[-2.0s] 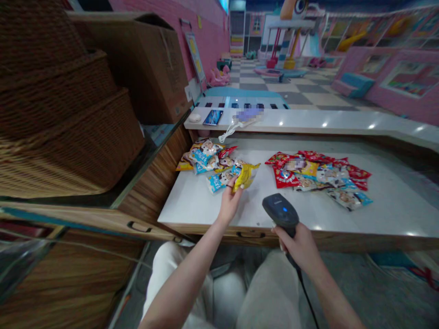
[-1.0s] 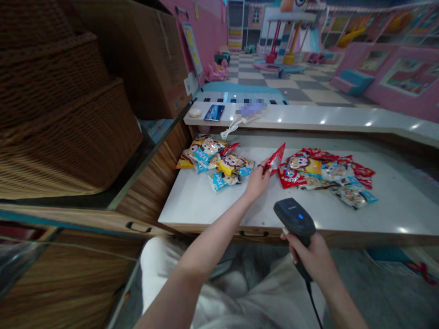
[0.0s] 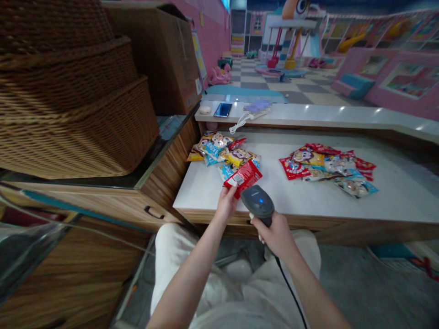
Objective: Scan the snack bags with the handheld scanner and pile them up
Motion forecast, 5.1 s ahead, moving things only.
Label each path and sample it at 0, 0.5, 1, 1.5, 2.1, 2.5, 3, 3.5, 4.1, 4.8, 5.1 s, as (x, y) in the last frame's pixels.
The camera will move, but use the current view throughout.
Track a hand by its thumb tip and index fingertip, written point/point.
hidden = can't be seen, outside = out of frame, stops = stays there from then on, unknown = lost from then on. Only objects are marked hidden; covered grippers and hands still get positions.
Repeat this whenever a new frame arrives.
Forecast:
dark gray handheld barcode scanner: (259, 205) (265, 206) (286, 209) (300, 211) (280, 214) (270, 213) (268, 211) (274, 212) (288, 211) (293, 213) (281, 215)
red snack bag: (244, 177) (233, 176) (212, 179) stops
red snack bag: (293, 168) (293, 168) (293, 168) (295, 168) (248, 180) (241, 176) (242, 177) (218, 164) (216, 171) stops
yellow snack bag: (309, 158) (309, 158) (309, 158) (309, 158) (309, 158) (309, 158) (309, 158) (309, 158) (294, 163) (279, 168) (249, 178)
left hand: (238, 184)/(237, 178) (229, 182)/(226, 174) (249, 175)/(246, 160) (294, 175)/(294, 160) (238, 183)/(241, 181) (239, 182)/(237, 180) (238, 183)/(236, 180) (220, 177)/(214, 165) (286, 177)/(288, 159) (281, 175)/(283, 168) (247, 178)/(248, 177)
right hand: (253, 217)/(257, 229) (259, 218)/(263, 229) (279, 220)/(279, 228) (291, 221)/(291, 229) (272, 225)/(272, 233) (262, 224)/(265, 231) (260, 222)/(262, 229) (266, 224)/(270, 231) (280, 222)/(281, 228) (284, 224)/(287, 235) (273, 227)/(275, 236)

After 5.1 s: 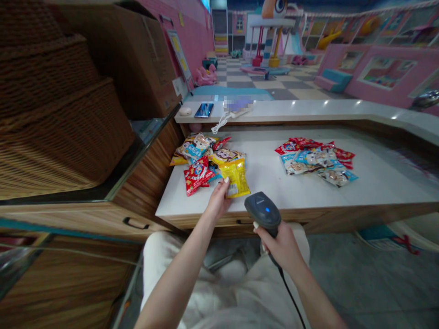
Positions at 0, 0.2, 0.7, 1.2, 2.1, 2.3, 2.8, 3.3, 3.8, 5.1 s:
dark gray handheld barcode scanner: (264, 213) (254, 214) (248, 211) (249, 212) (276, 211) (288, 210) (313, 208) (293, 209) (258, 212) (262, 212)
yellow snack bag: (235, 178) (230, 179) (231, 178) (231, 178) (210, 157) stops
blue and white snack bag: (312, 157) (312, 157) (312, 157) (312, 157) (312, 157) (312, 157) (317, 155) (263, 159) (226, 182) (209, 147)
left hand: (229, 179)/(231, 178) (228, 180)/(228, 178) (226, 179)/(229, 178) (227, 180)/(230, 178) (244, 161)/(242, 146) (290, 168)/(294, 151) (310, 163)/(321, 151) (262, 158)/(261, 158) (225, 180)/(223, 176) (211, 158)/(209, 147)
right hand: (256, 226)/(259, 236) (249, 227)/(251, 234) (244, 224)/(244, 225) (245, 225)/(247, 227) (268, 223)/(270, 231) unknown

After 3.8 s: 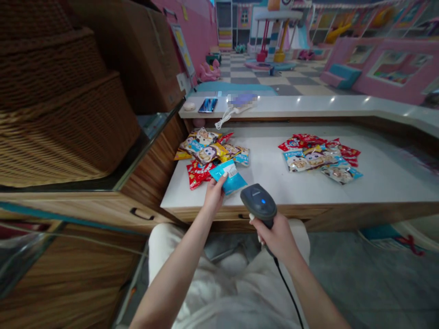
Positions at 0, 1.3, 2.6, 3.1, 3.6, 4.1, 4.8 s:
dark gray handheld barcode scanner: (260, 205) (264, 205) (296, 207) (260, 207) (254, 205) (257, 206) (264, 208)
blue and white snack bag: (228, 176) (212, 141) (203, 148) stops
blue and white snack bag: (297, 162) (297, 162) (281, 158) (235, 176) (236, 176) (234, 175) (196, 158)
left hand: (228, 174)/(226, 170) (214, 152)/(212, 141) (283, 164)/(281, 153) (226, 172)/(231, 171) (228, 174)/(233, 173) (227, 174)/(230, 173) (200, 167)/(188, 155)
right hand: (252, 218)/(256, 227) (256, 218)/(260, 225) (285, 218)/(288, 227) (253, 220)/(255, 227) (247, 217)/(249, 222) (250, 219)/(252, 225) (255, 220)/(257, 228)

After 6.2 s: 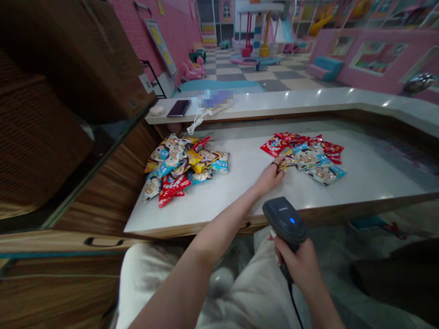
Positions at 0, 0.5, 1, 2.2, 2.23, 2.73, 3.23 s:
dark gray handheld barcode scanner: (287, 223) (251, 216) (243, 210) (265, 223) (266, 223) (278, 228) (290, 246)
yellow snack bag: (287, 160) (226, 178) (227, 180) (161, 151) (159, 150) (147, 166) (147, 166)
left hand: (284, 172)/(288, 157) (219, 179)/(220, 174) (220, 181)/(222, 176) (171, 155)/(162, 142) (174, 155)/(165, 143) (189, 148)/(181, 133) (275, 159)/(273, 143)
right hand: (272, 236)/(275, 249) (238, 230)/(242, 238) (232, 225)/(236, 235) (253, 234)/(256, 247) (254, 233)/(258, 249) (265, 238)/(267, 251) (277, 254)/(274, 266)

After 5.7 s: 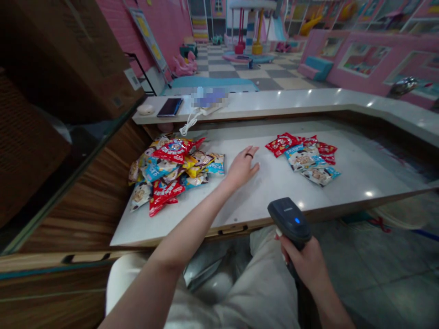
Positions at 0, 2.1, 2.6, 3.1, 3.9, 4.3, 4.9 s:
dark gray handheld barcode scanner: (291, 223) (280, 222) (284, 225) (289, 231) (308, 238) (294, 234) (258, 230)
red snack bag: (281, 144) (262, 180) (263, 180) (208, 149) (213, 147) stops
blue and white snack bag: (300, 157) (300, 157) (300, 157) (300, 157) (301, 156) (266, 163) (232, 186)
left hand: (258, 163)/(258, 147) (252, 184)/(257, 176) (251, 183)/(258, 176) (211, 155)/(216, 147) (302, 169)/(305, 153) (257, 163)/(259, 159) (227, 191)/(227, 184)
right hand: (279, 236)/(282, 246) (267, 231)/(268, 241) (270, 234)/(269, 241) (275, 240)/(274, 243) (293, 246)/(289, 247) (279, 245)/(277, 249) (248, 244)/(249, 253)

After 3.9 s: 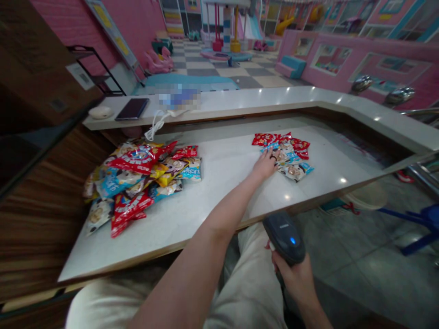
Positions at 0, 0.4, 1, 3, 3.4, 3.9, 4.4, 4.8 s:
dark gray handheld barcode scanner: (285, 239) (271, 236) (233, 239) (283, 244) (286, 242) (244, 242) (232, 240) (240, 245)
blue and white snack bag: (278, 154) (241, 166) (205, 194) (184, 162) stops
blue and white snack bag: (296, 169) (296, 169) (296, 169) (296, 169) (295, 171) (215, 193) (213, 196) (194, 188)
left hand: (280, 167)/(281, 151) (232, 166)/(235, 161) (201, 200)/(202, 191) (282, 181)/(289, 163) (295, 183)/(299, 171) (200, 191)/(207, 189) (194, 192)/(207, 192) (182, 195)/(191, 185)
right hand: (271, 249)/(268, 250) (257, 251)/(256, 255) (223, 256)/(225, 266) (271, 252)/(271, 253) (273, 251)/(274, 253) (234, 261)/(232, 260) (223, 259)/(225, 263) (230, 263)/(230, 268)

